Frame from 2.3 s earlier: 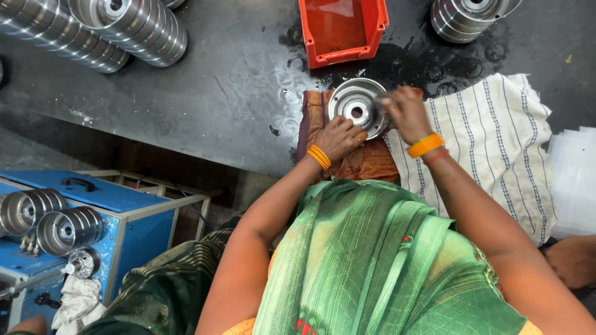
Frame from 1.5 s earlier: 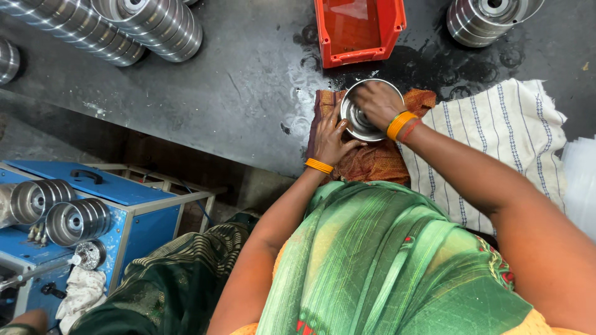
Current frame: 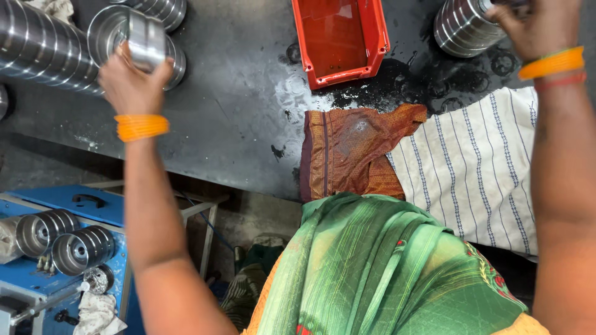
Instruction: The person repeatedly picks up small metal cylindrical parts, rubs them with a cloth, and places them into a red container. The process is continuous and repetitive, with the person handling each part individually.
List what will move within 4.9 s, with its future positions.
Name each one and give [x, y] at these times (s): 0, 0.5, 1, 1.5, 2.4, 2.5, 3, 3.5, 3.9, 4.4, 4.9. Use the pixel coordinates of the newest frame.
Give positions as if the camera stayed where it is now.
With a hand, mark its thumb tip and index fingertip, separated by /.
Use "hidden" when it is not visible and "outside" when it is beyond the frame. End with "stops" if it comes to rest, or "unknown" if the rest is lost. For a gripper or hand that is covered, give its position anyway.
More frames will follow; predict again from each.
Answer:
round steel cup-shaped part: [498, 6] [482, 13] stops
round steel cup-shaped part: [146, 42] [354, 136] [354, 139] [353, 137] [357, 115] [354, 129] [348, 117] [364, 110] [363, 107] [365, 107] [369, 104]
small dark grey rag: hidden hidden [369, 109] [362, 110] [362, 106] [362, 106] [361, 104] [384, 132] [382, 107] [358, 113] [350, 98]
left hand: [168, 66]/[146, 56] [337, 114]/[352, 116] [326, 143]/[337, 141] [325, 146]/[322, 136] [327, 108]/[337, 110] [336, 109]/[345, 111] [327, 101]/[332, 103] [368, 100]/[361, 95] [357, 138]/[361, 126] [357, 141]/[343, 120] [358, 140]/[340, 110]
right hand: [490, 24]/[500, 13] [352, 120]/[353, 113] [361, 111]/[359, 112] [366, 97]/[363, 102] [348, 142]/[348, 134] [350, 119]/[351, 113] [367, 104]/[371, 103] [378, 113]/[376, 114] [381, 105]/[380, 98] [371, 121]/[355, 115] [349, 110]/[349, 100]

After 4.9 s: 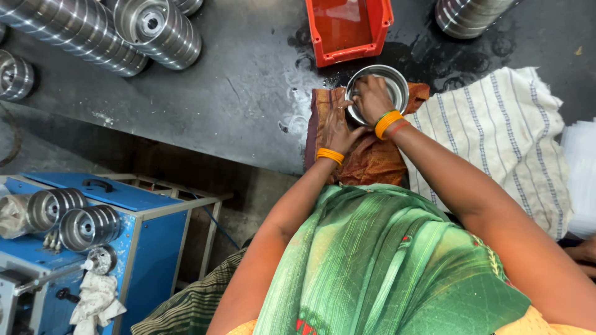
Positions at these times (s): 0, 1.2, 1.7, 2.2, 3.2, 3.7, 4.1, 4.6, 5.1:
round steel cup-shaped part: [377, 95] [386, 92] outside outside stops
round steel cup-shaped part: [145, 18] [145, 18] [140, 18] [234, 71] [365, 113] [362, 102] [359, 105] [360, 102] [367, 103]
small dark grey rag: [359, 88] hidden hidden [475, 27] [371, 99] [384, 96] [366, 75] [375, 94] [383, 111]
left hand: [366, 131]/[348, 101] [327, 83]/[324, 70] [167, 58]/[147, 46] [236, 74]/[229, 70] [339, 106]/[350, 116] [326, 95]/[333, 93] [331, 97]/[341, 95] [347, 95]/[344, 91] [365, 134]/[368, 125]
right hand: [357, 101]/[357, 91] [385, 128]/[384, 111] [512, 19]/outside [487, 16]/[480, 23] [370, 95]/[371, 92] [391, 96]/[384, 88] [365, 76]/[367, 74] [369, 108]/[373, 104] [385, 104]/[384, 94]

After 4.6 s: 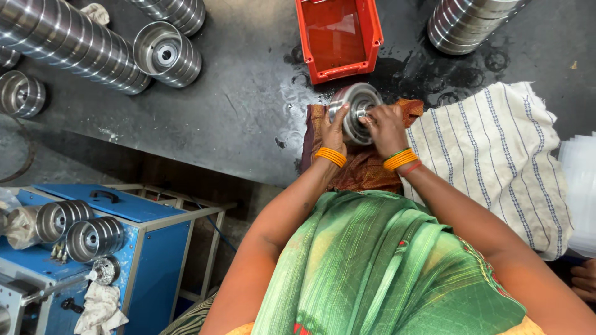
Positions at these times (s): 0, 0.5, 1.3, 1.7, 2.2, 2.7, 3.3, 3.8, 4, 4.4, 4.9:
round steel cup-shaped part: [357, 113] [364, 113] [365, 114] [372, 117] [376, 118] [432, 59] outside hidden hidden hidden hidden
round steel cup-shaped part: [161, 51] [161, 51] [161, 51] [161, 51] [161, 51] [161, 51] [165, 62] [339, 118] [372, 120] [369, 141] [366, 135]
small dark grey rag: [372, 105] [380, 121] [374, 107] [390, 103] [415, 97] [451, 88] [421, 90] [399, 92] [385, 106] [383, 113] [377, 107]
left hand: [345, 106]/[342, 102] [363, 143]/[366, 135] [362, 147]/[346, 128] [360, 148]/[348, 130] [364, 149]/[355, 123] [240, 73]/[223, 61] [190, 79]/[175, 73] [325, 96]/[332, 98] [354, 92]/[371, 112] [340, 149]/[345, 144] [336, 149]/[338, 139]
right hand: [366, 118]/[370, 114] [382, 114]/[381, 104] [374, 119]/[374, 112] [362, 131]/[350, 130] [372, 148]/[373, 139] [436, 100]/[443, 81] [512, 5]/outside [412, 86]/[410, 77] [378, 107]/[377, 100] [380, 99]/[376, 104] [377, 91]/[371, 96]

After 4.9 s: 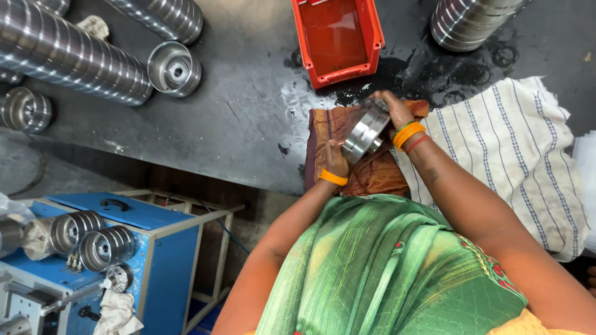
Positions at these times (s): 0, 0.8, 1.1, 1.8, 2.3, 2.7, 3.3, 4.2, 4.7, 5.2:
round steel cup-shaped part: [365, 131] [352, 115] [358, 118] [363, 117] [363, 110] [364, 113] [372, 109] outside outside hidden
round steel cup-shaped part: [174, 69] [174, 69] [174, 69] [174, 69] [174, 69] [174, 69] [174, 69] [174, 69] [190, 89] [352, 126]
small dark grey rag: [375, 101] [379, 120] [380, 120] [384, 118] [385, 106] [367, 118] [371, 129] hidden hidden hidden
left hand: [336, 145]/[339, 135] [319, 109]/[331, 105] [337, 100]/[345, 100] [363, 112]/[357, 101] [362, 142]/[367, 132] [360, 145]/[344, 124] [361, 142]/[340, 116] [198, 95]/[178, 81] [202, 82]/[199, 89] [338, 97]/[346, 116]
right hand: [375, 86]/[369, 90] [372, 125]/[373, 112] [357, 107]/[353, 98] [374, 124]/[380, 118] [384, 113]/[386, 98] [376, 123]/[365, 119] [372, 147]/[365, 131] outside unknown

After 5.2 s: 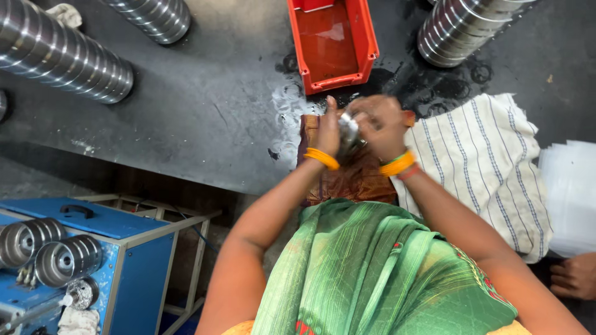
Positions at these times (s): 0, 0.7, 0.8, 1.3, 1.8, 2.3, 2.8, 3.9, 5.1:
round steel cup-shaped part: [350, 132] [351, 138] [360, 136] [349, 116] [350, 124] [362, 119] [359, 125] [365, 124] outside
small dark grey rag: hidden hidden [364, 111] [370, 110] [375, 110] [385, 139] [370, 127] [365, 140] hidden
left hand: [333, 105]/[338, 125] [335, 126]/[345, 135] [344, 132]/[349, 140] [319, 108]/[333, 109] [322, 114]/[328, 112] [365, 118]/[363, 114] [367, 160]/[355, 134] [365, 153]/[349, 129] [360, 137]/[351, 123]
right hand: [363, 114]/[360, 104] [350, 119]/[353, 118] [362, 103]/[361, 108] [355, 137]/[352, 128] [371, 106]/[372, 104] [379, 123]/[377, 128] [370, 120]/[373, 117] [364, 156]/[362, 142] unknown

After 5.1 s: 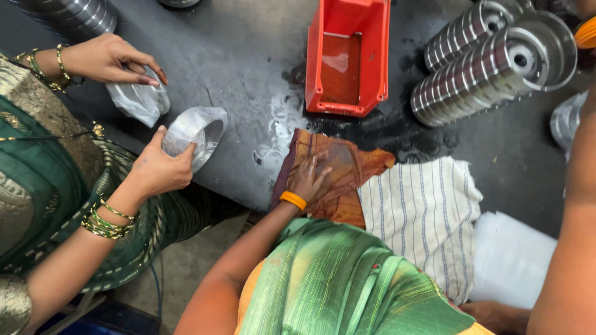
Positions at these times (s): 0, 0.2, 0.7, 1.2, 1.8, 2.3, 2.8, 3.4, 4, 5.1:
round steel cup-shaped part: [510, 11] outside [518, 3] hidden hidden hidden hidden hidden hidden hidden
round steel cup-shaped part: hidden hidden hidden hidden hidden hidden [230, 22] [330, 166] [319, 160] [307, 154]
small dark grey rag: hidden hidden hidden hidden [327, 72] [316, 90] [330, 100] [348, 141] [330, 136] [323, 150]
left hand: [329, 170]/[324, 155] [330, 173]/[327, 159] [329, 173]/[326, 160] [334, 175]/[332, 168] unknown

